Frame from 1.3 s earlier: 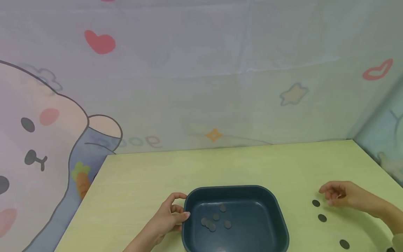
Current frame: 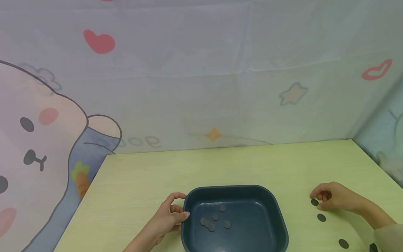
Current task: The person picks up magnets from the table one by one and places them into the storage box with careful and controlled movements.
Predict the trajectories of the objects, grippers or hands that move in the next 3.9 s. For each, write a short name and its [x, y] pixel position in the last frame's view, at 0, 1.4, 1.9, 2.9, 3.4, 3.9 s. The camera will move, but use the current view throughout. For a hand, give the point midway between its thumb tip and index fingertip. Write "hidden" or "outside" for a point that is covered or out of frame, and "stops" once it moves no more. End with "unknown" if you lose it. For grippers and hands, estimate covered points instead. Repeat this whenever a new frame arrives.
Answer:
round black magnet: [314, 202] [303, 190] [294, 187] [283, 184] [271, 185] hidden
right hand: [306, 197] [296, 187] [288, 185] [278, 181] [266, 183] unknown

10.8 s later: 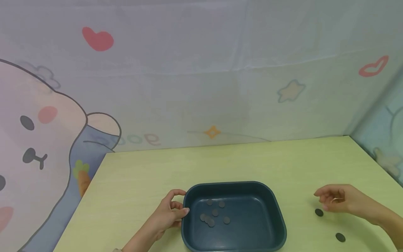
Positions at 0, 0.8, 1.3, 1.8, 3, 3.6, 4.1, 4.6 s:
round black magnet: [319, 212] [319, 212] [319, 212] [318, 212] [310, 204] [308, 198] [306, 195] [298, 191]
right hand: [311, 195] [312, 206] [309, 206] [309, 208] [305, 201] [303, 195] [300, 193] [293, 189]

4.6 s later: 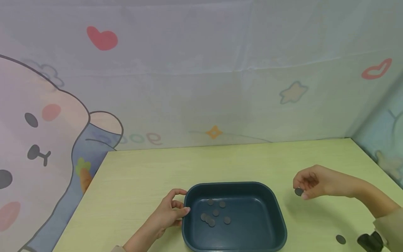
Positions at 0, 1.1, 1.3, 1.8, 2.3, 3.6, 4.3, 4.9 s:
round black magnet: [299, 192] [280, 186] [277, 185] [267, 183] [255, 181] [227, 187] [216, 191] [199, 217]
right hand: [293, 190] [276, 184] [273, 184] [262, 182] [251, 180] [224, 185] [213, 188] [209, 188]

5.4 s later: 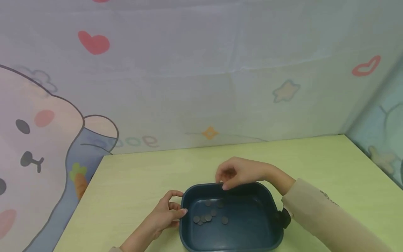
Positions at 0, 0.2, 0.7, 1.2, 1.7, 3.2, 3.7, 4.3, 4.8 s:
right hand: [218, 182] [225, 180] [245, 177] [264, 179] [283, 182] [315, 199] [324, 206] [325, 217] [324, 224]

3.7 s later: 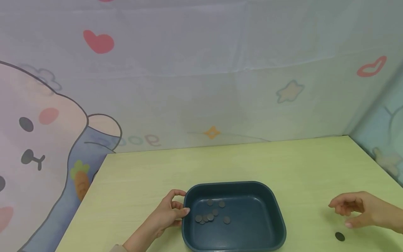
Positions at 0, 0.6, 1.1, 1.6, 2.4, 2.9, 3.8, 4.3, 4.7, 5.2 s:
round black magnet: [340, 237] [340, 237] [340, 237] [336, 232] [330, 215] [325, 206] [309, 191] [299, 186] [289, 182] [274, 179]
right hand: [328, 208] [329, 218] [327, 226] [326, 226] [320, 209] [318, 202] [303, 189] [294, 184] [284, 180] [269, 177]

